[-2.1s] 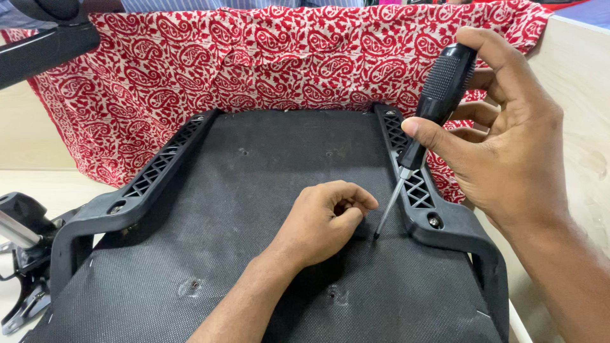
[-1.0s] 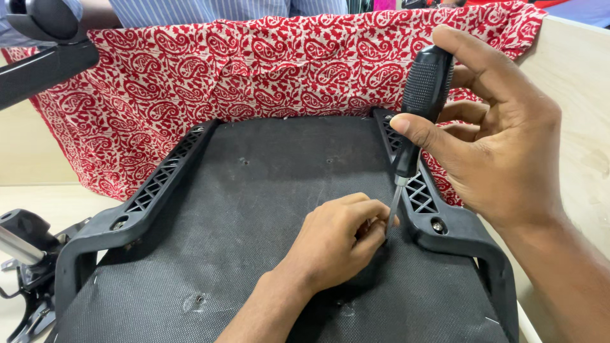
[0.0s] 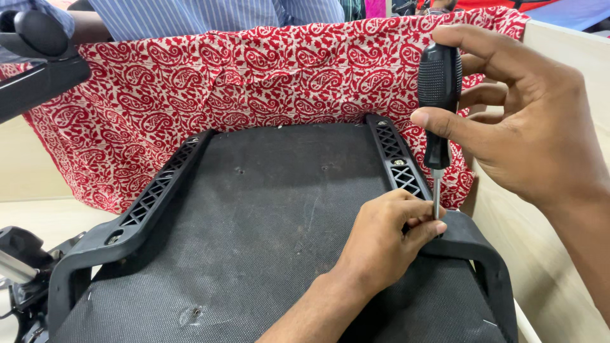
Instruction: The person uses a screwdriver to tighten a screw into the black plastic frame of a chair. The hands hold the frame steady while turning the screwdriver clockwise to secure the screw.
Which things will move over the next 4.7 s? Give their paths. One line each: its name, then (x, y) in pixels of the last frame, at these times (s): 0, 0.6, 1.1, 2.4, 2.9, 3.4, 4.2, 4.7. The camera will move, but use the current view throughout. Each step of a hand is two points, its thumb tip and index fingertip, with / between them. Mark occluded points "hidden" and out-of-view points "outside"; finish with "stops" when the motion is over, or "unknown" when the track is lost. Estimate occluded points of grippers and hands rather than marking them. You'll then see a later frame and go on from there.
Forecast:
black-handled screwdriver: (438, 124) (466, 124) (469, 122) (470, 110) (445, 112) (431, 116) (394, 127) (440, 111)
left hand: (444, 229)/(437, 220) (431, 243)/(435, 219) (427, 242)/(431, 219) (420, 242)/(426, 213) (419, 242)/(425, 210) (417, 244)/(420, 211) (415, 241)/(419, 207) (413, 241)/(424, 214)
right hand: (421, 119)/(435, 39) (453, 120)/(488, 32) (460, 121)/(502, 34) (446, 80)/(492, 19) (422, 77)/(450, 23) (415, 89)/(429, 36) (363, 106)/(370, 65) (443, 72)/(440, 31)

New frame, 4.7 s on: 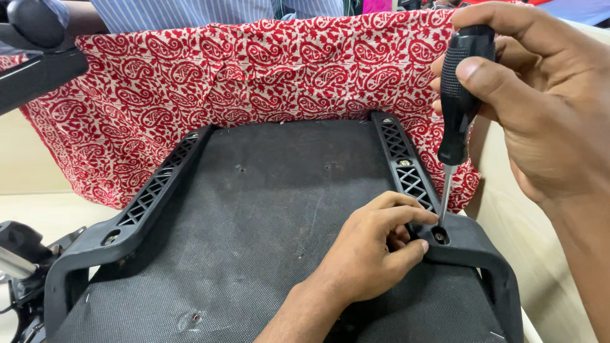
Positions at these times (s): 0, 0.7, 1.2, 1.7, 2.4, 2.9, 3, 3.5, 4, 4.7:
black-handled screwdriver: (458, 114) (491, 108) (493, 110) (495, 109) (488, 114) (493, 114) (497, 114) (489, 116) (490, 116) (494, 114)
left hand: (423, 248)/(435, 220) (430, 255)/(446, 194) (427, 252)/(440, 195) (426, 251)/(439, 198) (425, 249)/(437, 194) (426, 247)/(439, 192) (425, 249)/(438, 193) (426, 247)/(436, 193) (427, 248)/(435, 197) (429, 249)/(437, 205)
right hand: (464, 73)/(463, 29) (476, 72)/(507, 29) (479, 75)/(514, 28) (479, 74)/(518, 27) (472, 85)/(506, 24) (476, 79)/(502, 28) (482, 77)/(513, 25) (490, 79)/(500, 23) (470, 79)/(500, 29) (484, 74)/(504, 25)

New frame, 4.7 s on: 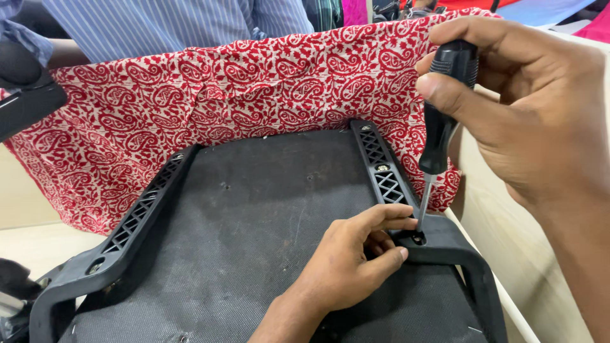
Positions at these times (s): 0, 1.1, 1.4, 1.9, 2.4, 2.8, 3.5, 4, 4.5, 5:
black-handled screwdriver: (441, 124) (470, 127) (477, 134) (469, 132) (450, 123) (446, 127) (451, 124) (436, 130) (430, 133) (442, 132)
right hand: (426, 88)/(439, 43) (451, 114)/(465, 37) (468, 116)/(476, 54) (463, 105)/(490, 37) (429, 88)/(451, 30) (451, 94)/(447, 46) (457, 67)/(441, 43) (432, 90)/(415, 51) (415, 101)/(415, 48) (411, 106)/(418, 46)

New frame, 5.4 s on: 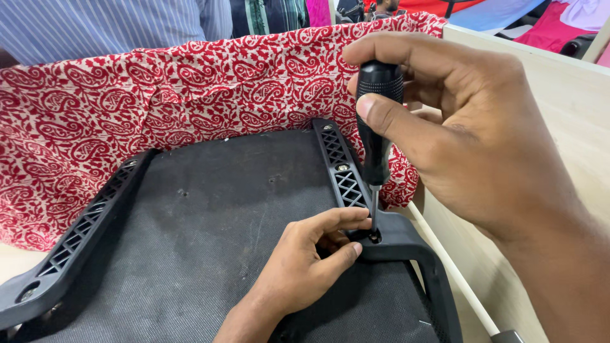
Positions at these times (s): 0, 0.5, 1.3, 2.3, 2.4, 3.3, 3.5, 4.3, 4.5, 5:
black-handled screwdriver: (377, 138) (377, 134) (372, 138) (374, 138) (371, 138) (391, 134) (389, 135) (376, 137) (386, 134) (370, 136)
right hand: (363, 107)/(351, 64) (358, 116)/(355, 61) (351, 113)/(353, 53) (348, 99)/(358, 54) (344, 99)/(356, 54) (384, 78)/(381, 51) (359, 95)/(374, 59) (359, 107)/(363, 46) (384, 94)/(367, 49) (358, 100)/(350, 47)

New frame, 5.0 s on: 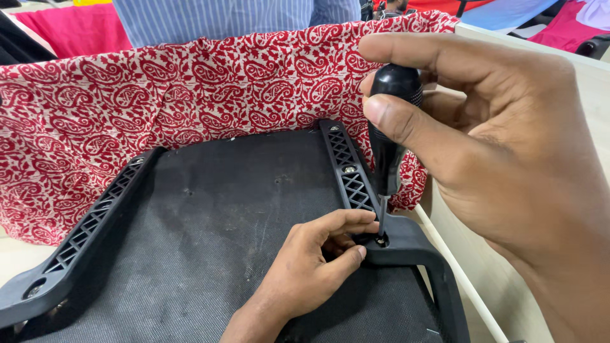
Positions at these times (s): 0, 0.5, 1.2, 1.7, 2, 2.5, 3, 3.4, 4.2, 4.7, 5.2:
black-handled screwdriver: (389, 141) (389, 149) (405, 141) (415, 141) (420, 136) (419, 134) (406, 132) (398, 135) (387, 135) (390, 135) (407, 125)
left hand: (361, 252)/(372, 217) (359, 252)/(370, 216) (359, 252)/(370, 216) (358, 252)/(369, 217) (358, 251)/(368, 216) (356, 251)/(367, 216) (357, 252)/(369, 217) (359, 253)/(369, 211) (385, 233)/(394, 215) (387, 237)/(389, 220) (385, 237)/(386, 218)
right hand: (378, 104)/(370, 48) (354, 114)/(365, 76) (394, 88)/(393, 54) (410, 93)/(410, 53) (412, 90)/(411, 52) (407, 97)/(420, 63) (408, 94)/(405, 49) (373, 103)/(388, 57) (356, 109)/(365, 53) (363, 92)/(366, 73) (397, 82)/(391, 51)

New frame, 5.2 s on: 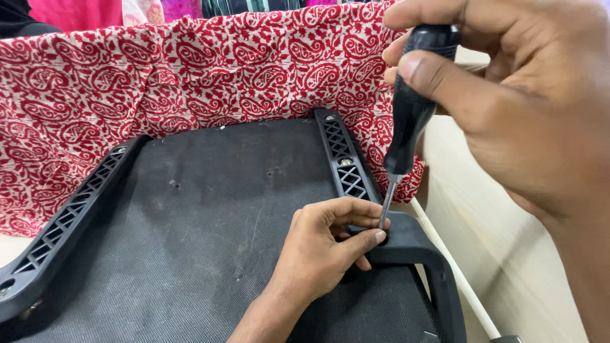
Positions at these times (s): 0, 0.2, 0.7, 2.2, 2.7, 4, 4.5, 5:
black-handled screwdriver: (413, 114) (425, 113) (410, 111) (411, 117) (375, 124) (415, 115) (408, 117) (416, 123)
right hand: (405, 65)/(400, 29) (411, 53)/(415, 24) (404, 59)/(397, 16) (411, 63)/(407, 24) (348, 87)/(351, 27) (413, 42)/(410, 32) (400, 69)/(406, 19) (389, 67)/(409, 36)

